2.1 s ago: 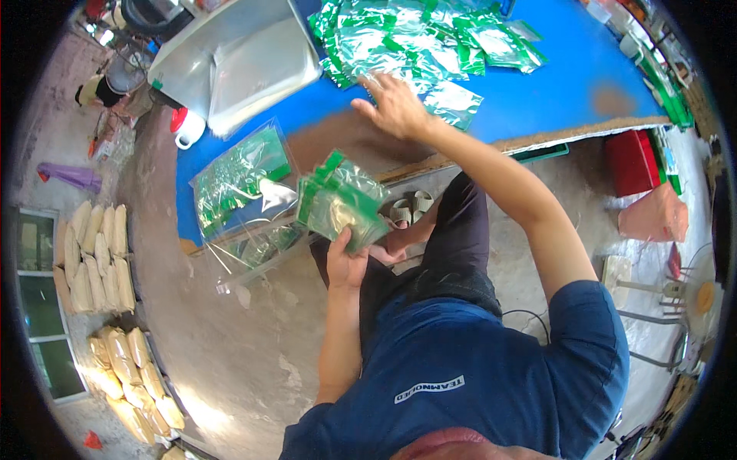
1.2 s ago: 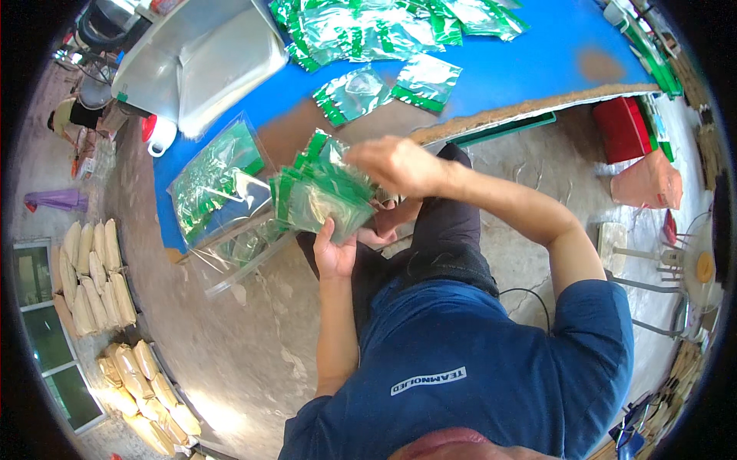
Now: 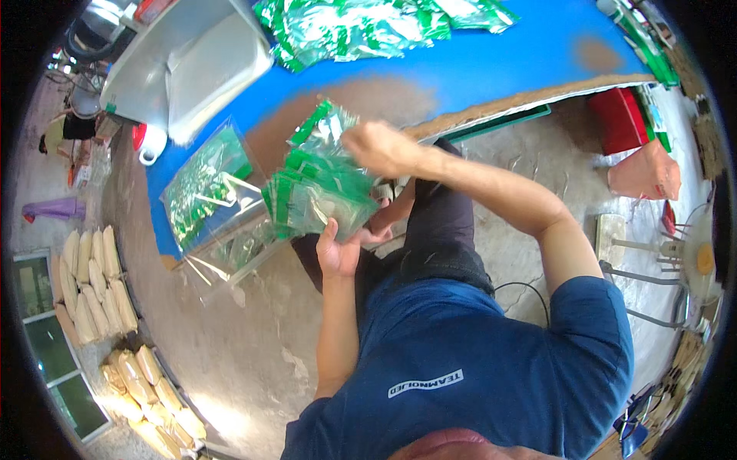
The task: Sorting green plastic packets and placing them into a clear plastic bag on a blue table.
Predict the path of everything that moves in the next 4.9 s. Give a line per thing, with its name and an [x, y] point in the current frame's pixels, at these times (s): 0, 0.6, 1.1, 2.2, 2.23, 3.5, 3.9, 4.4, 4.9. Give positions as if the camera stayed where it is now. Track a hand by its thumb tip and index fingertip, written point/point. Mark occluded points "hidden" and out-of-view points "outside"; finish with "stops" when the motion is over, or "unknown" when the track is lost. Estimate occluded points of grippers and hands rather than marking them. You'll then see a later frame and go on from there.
stack of green plastic packets: [319, 195] [323, 197] [320, 194] [339, 206] [339, 205] [319, 196] [312, 209] [304, 214] [308, 208]
green plastic packet: hidden [415, 69] [410, 90] [392, 85] [385, 88] hidden hidden hidden hidden
green plastic packet: hidden hidden hidden hidden hidden [320, 92] [320, 92] [315, 152] hidden
left hand: [327, 222]/[328, 196] [329, 229]/[324, 205] [324, 221]/[326, 198] [341, 244]/[346, 204] [341, 244]/[347, 203] [330, 227]/[322, 204] [328, 233]/[319, 208] [319, 247]/[309, 215] [325, 238]/[310, 214]
right hand: [344, 146]/[349, 143] [347, 94]/[355, 74] [373, 148]/[370, 115] [423, 101]/[422, 102] [422, 102]/[420, 106] [353, 93]/[354, 71] [365, 186]/[345, 170] [352, 155]/[350, 151] [310, 88]/[309, 60]

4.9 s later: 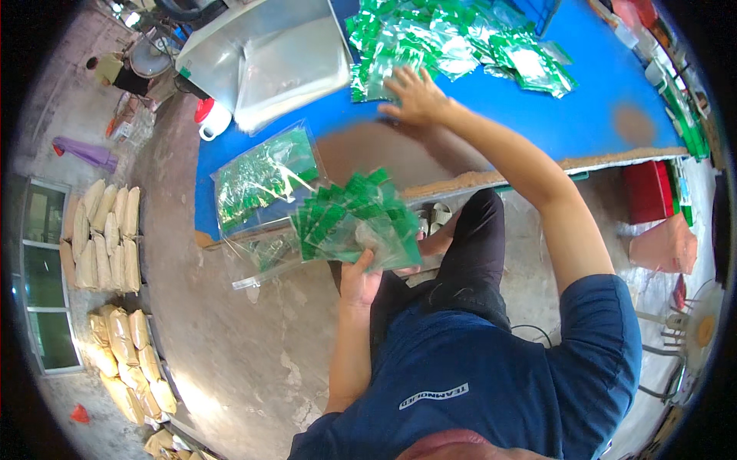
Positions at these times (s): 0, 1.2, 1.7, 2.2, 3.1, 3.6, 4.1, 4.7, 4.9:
stack of green plastic packets: [357, 222] [366, 217] [359, 216] [366, 214] [361, 216] [360, 214] [361, 214] [351, 222] [328, 234]
green plastic packet: hidden [401, 79] [502, 72] hidden hidden hidden hidden hidden hidden
green plastic packet: hidden hidden hidden hidden [379, 72] [386, 27] hidden hidden hidden
green plastic packet: hidden hidden hidden hidden hidden [352, 86] [339, 76] [367, 186] hidden
green plastic packet: hidden hidden hidden hidden hidden [419, 98] [419, 98] [384, 127] [359, 178]
left hand: [368, 254]/[356, 228] [374, 244]/[367, 223] [370, 244]/[361, 219] [374, 245]/[364, 221] [376, 241]/[377, 223] [375, 241]/[371, 219] [373, 241]/[363, 219] [359, 253]/[350, 231] [336, 271]/[327, 242]
right hand: [381, 110]/[384, 82] [424, 91]/[426, 82] [504, 46]/[508, 55] [412, 91]/[416, 79] [383, 80]/[388, 79] [406, 11]/[405, 17] [337, 89]/[345, 84] [382, 179]/[383, 146] [388, 185]/[382, 174]

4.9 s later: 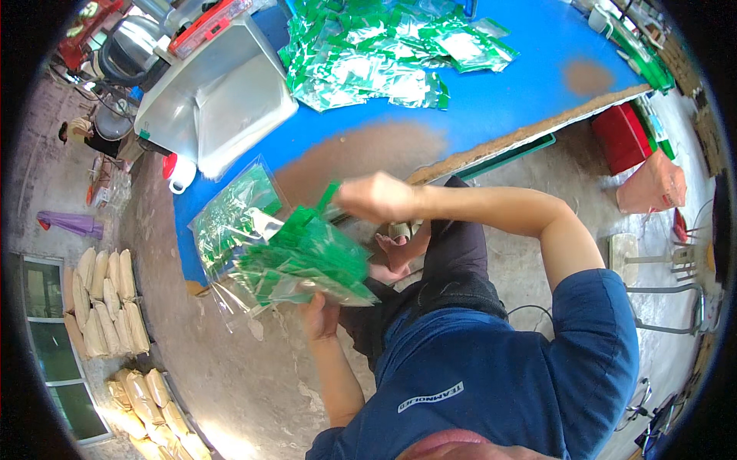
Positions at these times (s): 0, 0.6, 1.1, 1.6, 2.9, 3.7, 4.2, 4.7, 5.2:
stack of green plastic packets: [305, 259] [306, 162] [327, 157] [328, 164] [358, 248] [355, 149] [338, 183] [279, 176] [276, 171]
clear plastic bag with green packets: [238, 232] [238, 232] [238, 232] [238, 232] [238, 232] [250, 241] [257, 221] [293, 204] [307, 195]
left hand: [319, 292]/[306, 267] [334, 193]/[314, 167] [351, 194]/[308, 148] [350, 191]/[307, 152] [321, 268]/[312, 219] [256, 284]/[249, 273] [286, 217]/[279, 212] [328, 174]/[315, 166] [236, 208]/[237, 196]
right hand: [348, 201]/[339, 193] [347, 191]/[337, 116] [351, 196]/[345, 125] [352, 196]/[341, 140] [375, 253]/[367, 202] [368, 172]/[385, 118] [350, 187]/[345, 156] [291, 191]/[280, 186] [274, 174]/[295, 161]

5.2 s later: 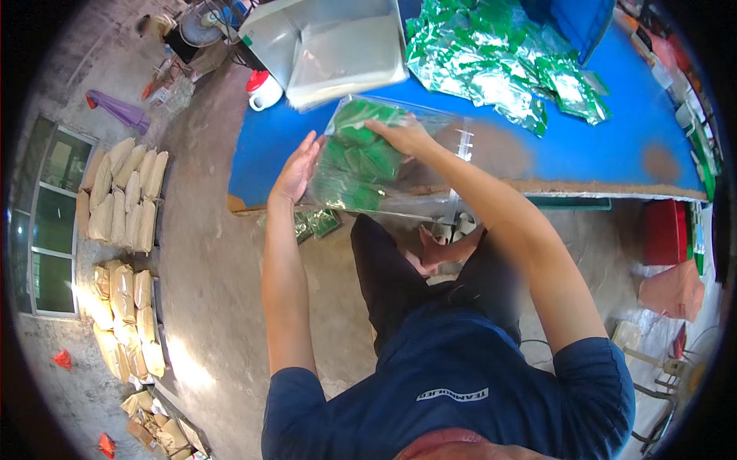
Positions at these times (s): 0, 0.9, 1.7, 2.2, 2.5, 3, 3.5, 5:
stack of green plastic packets: [368, 124] [375, 124] [377, 122] [394, 119] [393, 118] [396, 120] [398, 121] [434, 130]
clear plastic bag with green packets: [386, 159] [396, 155] [400, 169] [410, 163] [408, 162] [409, 164] [403, 167] [426, 174]
left hand: [316, 142]/[316, 133] [330, 143]/[326, 126] [388, 157]/[378, 122] [336, 146]/[324, 125] [343, 157]/[335, 134] [344, 161]/[340, 134] [347, 175]/[339, 133] [425, 183]/[435, 146]
right hand: [368, 126]/[387, 123] [377, 160]/[393, 139] [478, 192]/[477, 181] [466, 181]/[467, 162] [464, 176]/[454, 151] [412, 216]/[401, 184] [402, 209]/[402, 173] [472, 82]/[485, 53]

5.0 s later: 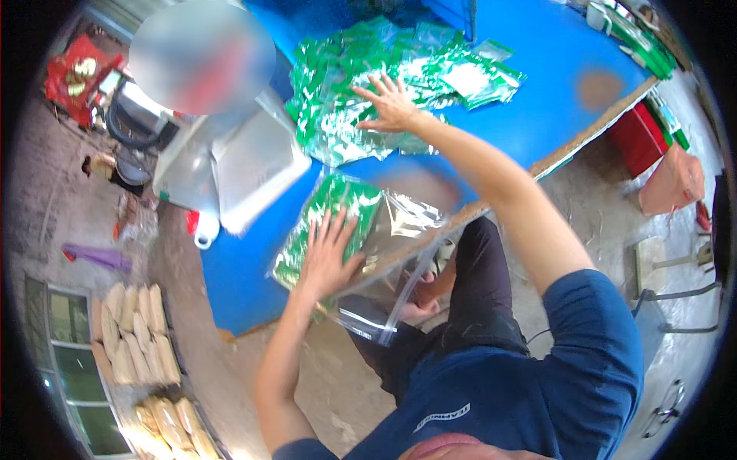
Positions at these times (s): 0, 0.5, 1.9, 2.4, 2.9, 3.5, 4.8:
stack of green plastic packets: [346, 201] [265, 249] stops
clear plastic bag with green packets: [357, 247] [275, 290] stops
stack of green plastic packets: hidden hidden [350, 266] [350, 272] [348, 280] [373, 268] [355, 280]
left hand: [360, 256]/[352, 217] [269, 299]/[265, 269] [369, 280]/[380, 274] [358, 285]/[363, 275] [363, 296]/[359, 285] [383, 288]/[379, 276] [371, 298]/[362, 281]
right hand: [360, 129]/[359, 91] [378, 102]/[383, 71] [371, 270]/[363, 253] [372, 239]/[359, 221] [380, 249]/[360, 220] [399, 234]/[381, 217] [369, 247]/[362, 236]

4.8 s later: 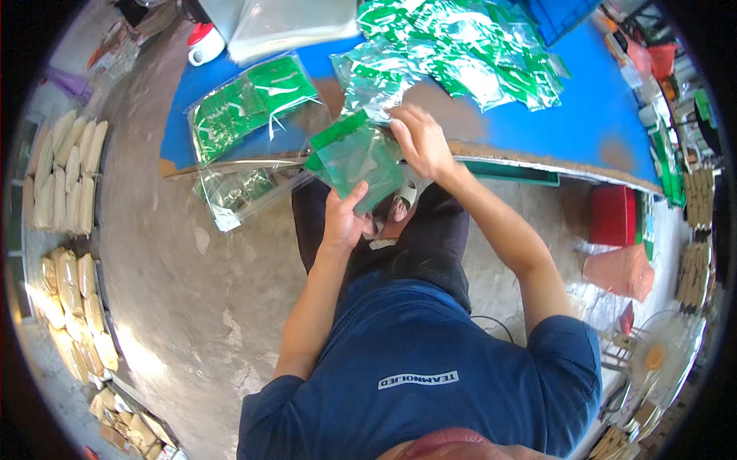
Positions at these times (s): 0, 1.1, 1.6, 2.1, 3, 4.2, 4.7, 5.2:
stack of green plastic packets: [355, 161] [348, 159] [370, 157] [384, 169] [339, 181] [342, 170] [333, 174] [362, 178]
green plastic packet: hidden hidden hidden hidden hidden [456, 86] [368, 121] hidden
green plastic packet: hidden hidden hidden hidden hidden [397, 85] [397, 85] [404, 128]
left hand: [363, 185]/[359, 166] [359, 182]/[357, 165] [374, 186]/[377, 170] [387, 201]/[382, 179] [346, 197]/[359, 171] [334, 194]/[356, 167] [340, 201]/[338, 179] [352, 202]/[361, 183]
right hand: [394, 134]/[389, 124] [378, 108]/[376, 112] [432, 104]/[433, 95] [434, 115]/[444, 86] [411, 143]/[412, 129] [448, 103]/[442, 108] [380, 150]/[374, 134] [426, 146]/[412, 128]

